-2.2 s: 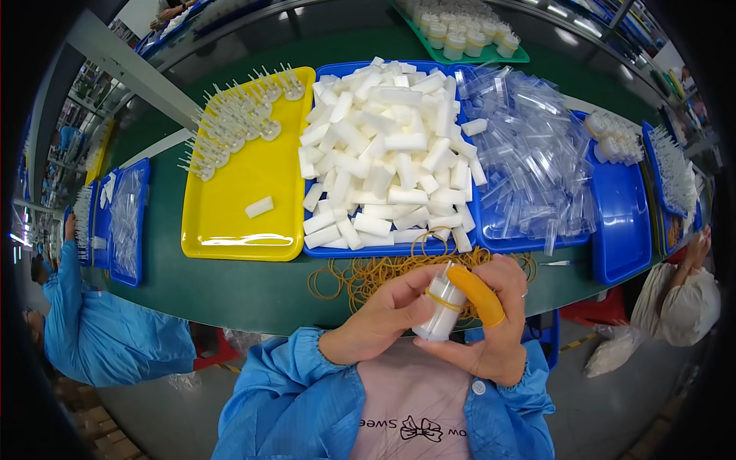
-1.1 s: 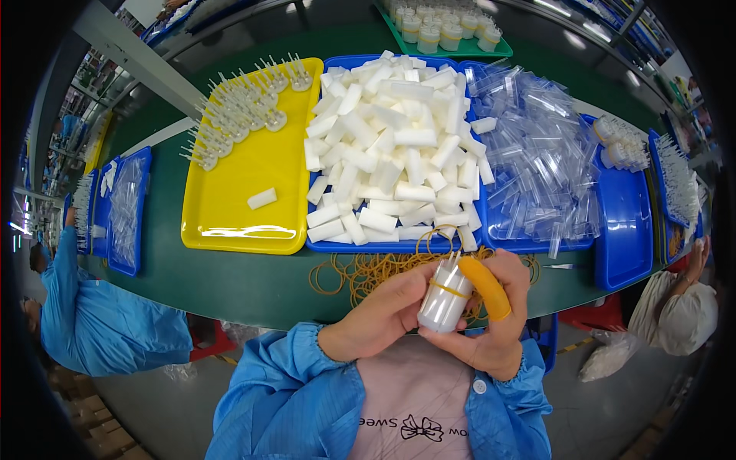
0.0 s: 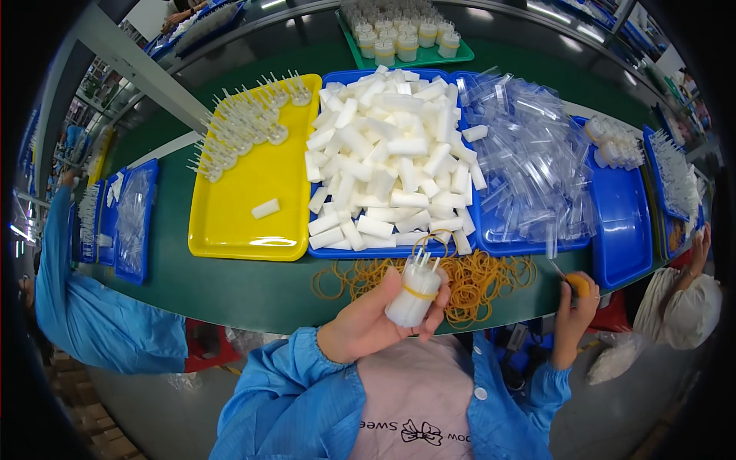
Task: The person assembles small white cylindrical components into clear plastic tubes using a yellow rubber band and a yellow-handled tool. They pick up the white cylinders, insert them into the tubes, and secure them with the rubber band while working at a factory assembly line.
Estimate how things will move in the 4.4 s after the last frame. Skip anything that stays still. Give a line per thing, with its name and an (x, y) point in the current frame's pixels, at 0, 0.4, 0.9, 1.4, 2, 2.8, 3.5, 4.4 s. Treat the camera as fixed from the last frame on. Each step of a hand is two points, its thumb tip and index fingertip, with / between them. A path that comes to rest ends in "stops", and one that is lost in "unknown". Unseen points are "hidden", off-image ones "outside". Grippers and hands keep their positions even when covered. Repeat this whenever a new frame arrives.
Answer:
rubber-banded bundle of white pieces in clear sleeves: (414, 294) (421, 301) (424, 309) (421, 304) (414, 309) (427, 314) (420, 317) (409, 293)
metal tweezers: (566, 277) (590, 297) (598, 278) (507, 262) (497, 271) (508, 263) (505, 304) (560, 278)
left hand: (388, 266)/(446, 274) (390, 265)/(457, 273) (404, 274)/(457, 279) (424, 318)/(437, 276) (418, 322)/(428, 278) (413, 291)/(447, 282) (401, 315)/(429, 286) (376, 255)/(432, 260)
right hand: (571, 284)/(575, 276) (588, 296)/(588, 282) (585, 275)/(573, 272) (484, 268)/(466, 277) (461, 286)/(446, 288) (491, 267)/(474, 269) (455, 312)/(458, 303) (580, 281)/(583, 264)

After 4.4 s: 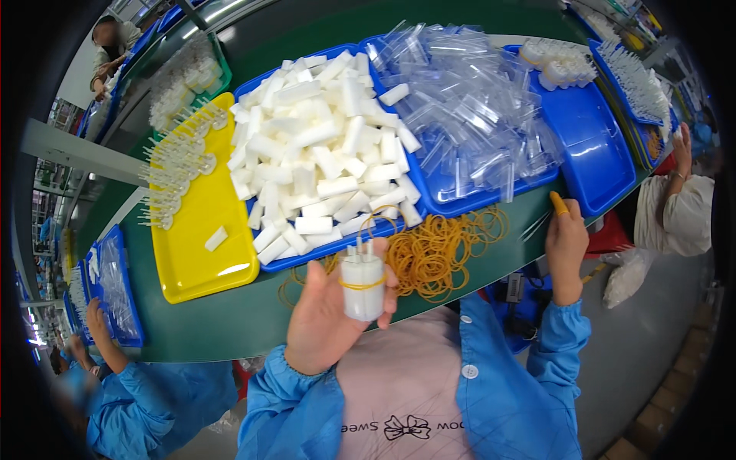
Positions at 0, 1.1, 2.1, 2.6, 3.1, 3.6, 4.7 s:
rubber-banded bundle of white pieces in clear sleeves: (362, 285) (546, 69) hidden hidden hidden hidden hidden
white plastic base with prongs: hidden hidden hidden hidden (291, 308) (375, 330) (376, 316)
white foam piece: (215, 238) (215, 238) (427, 318) (449, 282) (445, 279) (432, 254) (395, 299)
left hand: (315, 257)/(379, 243) (234, 270)/(226, 252) (388, 350)/(379, 336) (210, 156)/(202, 153) (289, 331)/(275, 313) (369, 356)/(363, 330) (372, 337)/(363, 311)
right hand: (559, 216)/(558, 197) (549, 79)/(556, 52) (403, 355)/(388, 316) (452, 287)/(445, 273) (448, 280)/(442, 262) (444, 241)/(433, 224) (405, 180)/(401, 162)

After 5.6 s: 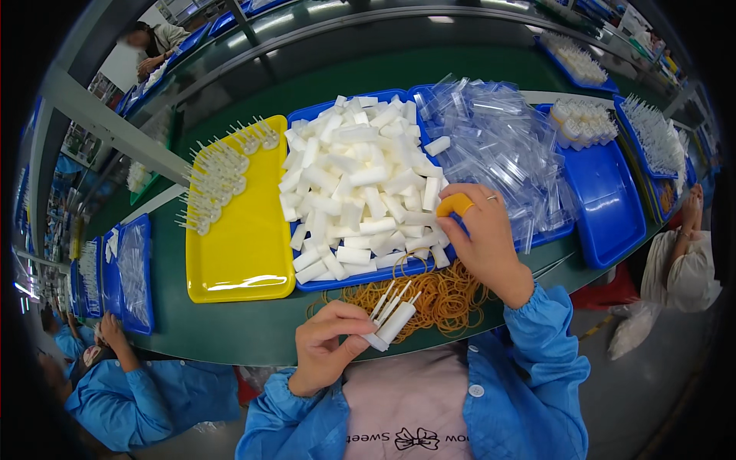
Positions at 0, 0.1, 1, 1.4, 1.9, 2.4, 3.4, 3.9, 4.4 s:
white plastic base with prongs: (379, 331) (379, 330) (386, 333) (397, 334) (402, 322) (394, 323) (373, 331) (385, 335) (371, 324)
white foam piece: (396, 322) (395, 321) (402, 323) (416, 322) (424, 311) (408, 312) (389, 323) (409, 329) hidden
white foam piece: (421, 219) (423, 219) (450, 270) (438, 290) (421, 301) (397, 305) (378, 315) (398, 322) hidden
white foam piece: hidden hidden hidden hidden hidden hidden (398, 288) (390, 312) (374, 301)
left hand: (370, 342)/(371, 326) (369, 340)/(371, 324) (375, 342)/(377, 329) (387, 342)/(398, 329) (385, 339)/(399, 327) (380, 337)/(378, 318) (360, 347)/(363, 342) (378, 352)/(384, 339) (357, 336)/(356, 316)
right hand: (440, 223)/(445, 213) (444, 224)/(449, 214) (463, 254)/(450, 258) (448, 274)/(438, 273) (438, 295)/(425, 285) (422, 283)/(415, 264) (418, 277)/(412, 265) (414, 313)/(411, 304) (372, 224)/(370, 198)

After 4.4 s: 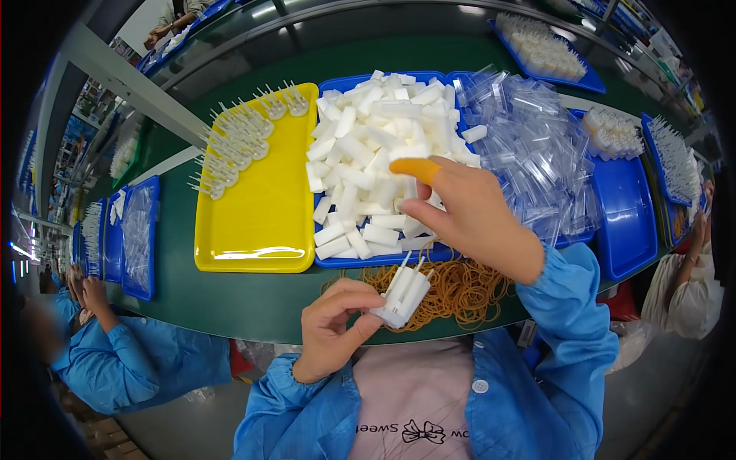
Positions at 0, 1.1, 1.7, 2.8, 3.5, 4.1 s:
white plastic base with prongs: (393, 308) (379, 301) (384, 308) (403, 319) (399, 315) (395, 308)
white foam piece: hidden (410, 230) (412, 231) (427, 269) (403, 300) (412, 300)
left hand: (377, 320)/(379, 299) (363, 307)/(363, 293) (370, 314)/(371, 304) (382, 334)/(395, 323) (381, 326)/(389, 316) (389, 326)/(384, 282)
right hand: (408, 204)/(408, 177) (420, 212)/(411, 214) (419, 211)/(411, 215) (421, 248)/(444, 253) (411, 288)/(408, 276) (407, 283)/(410, 274)

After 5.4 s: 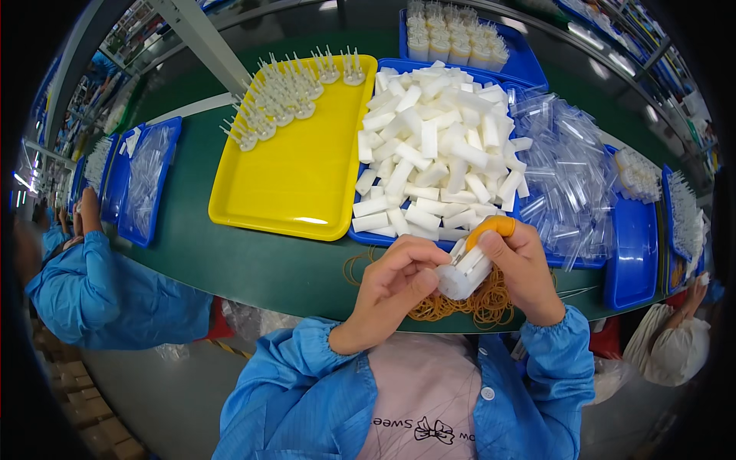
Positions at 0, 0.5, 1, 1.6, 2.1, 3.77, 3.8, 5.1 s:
white plastic base with prongs: (457, 279) (458, 280) (461, 285) (458, 292) (455, 278) (461, 296) (461, 296) (452, 288)
white foam piece: hidden hidden hidden hidden hidden (490, 276) (483, 287) (470, 294)
left hand: (434, 278)/(447, 260) (448, 287)/(451, 263) (449, 300)/(453, 271) (446, 305)/(442, 282) (440, 290)/(446, 274) (445, 305)/(454, 293) (447, 308)/(454, 294) (450, 310)/(455, 262)
right hand: (482, 235)/(468, 243) (485, 235)/(470, 244) (484, 245)/(476, 249) (488, 262)/(479, 252) (556, 257)/(567, 231) (495, 259)/(491, 254) (490, 267)/(487, 259) (550, 260)/(567, 230)

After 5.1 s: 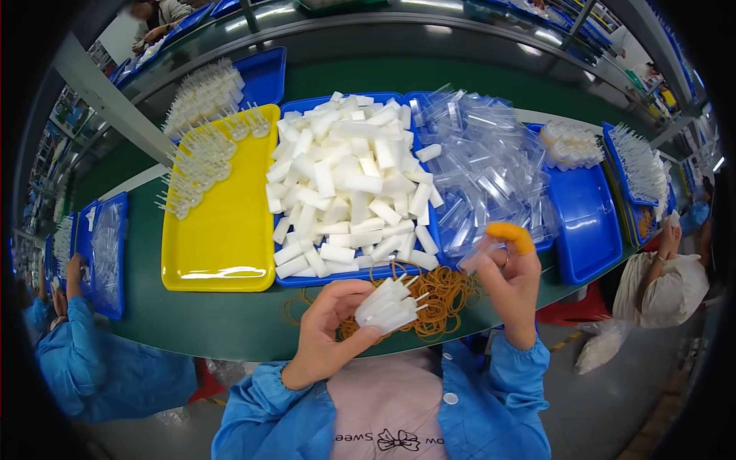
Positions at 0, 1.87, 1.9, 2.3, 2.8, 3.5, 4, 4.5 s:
white plastic base with prongs: (376, 313) (384, 301) (383, 301) (384, 311) (388, 315) (366, 300) (386, 316) (396, 329)
clear plastic sleeve: (477, 255) (443, 292) (441, 293) (415, 304) (409, 313) (390, 305) (408, 323) (428, 334)
clear plastic sleeve: hidden hidden hidden hidden hidden (491, 250) (454, 292) (445, 309)
left hand: (380, 333)/(373, 289) (378, 326)/(365, 281) (378, 326)/(364, 281) (384, 335)/(376, 294) (385, 336)/(380, 300) (365, 323)/(353, 285) (390, 340)/(380, 299) (397, 358)/(403, 323)
right hand: (477, 263)/(490, 227) (457, 297)/(460, 277) (457, 297)/(460, 277) (449, 312)/(452, 293) (436, 325)/(441, 292) (496, 263)/(501, 236) (467, 298)/(477, 262) (460, 323)/(469, 286)

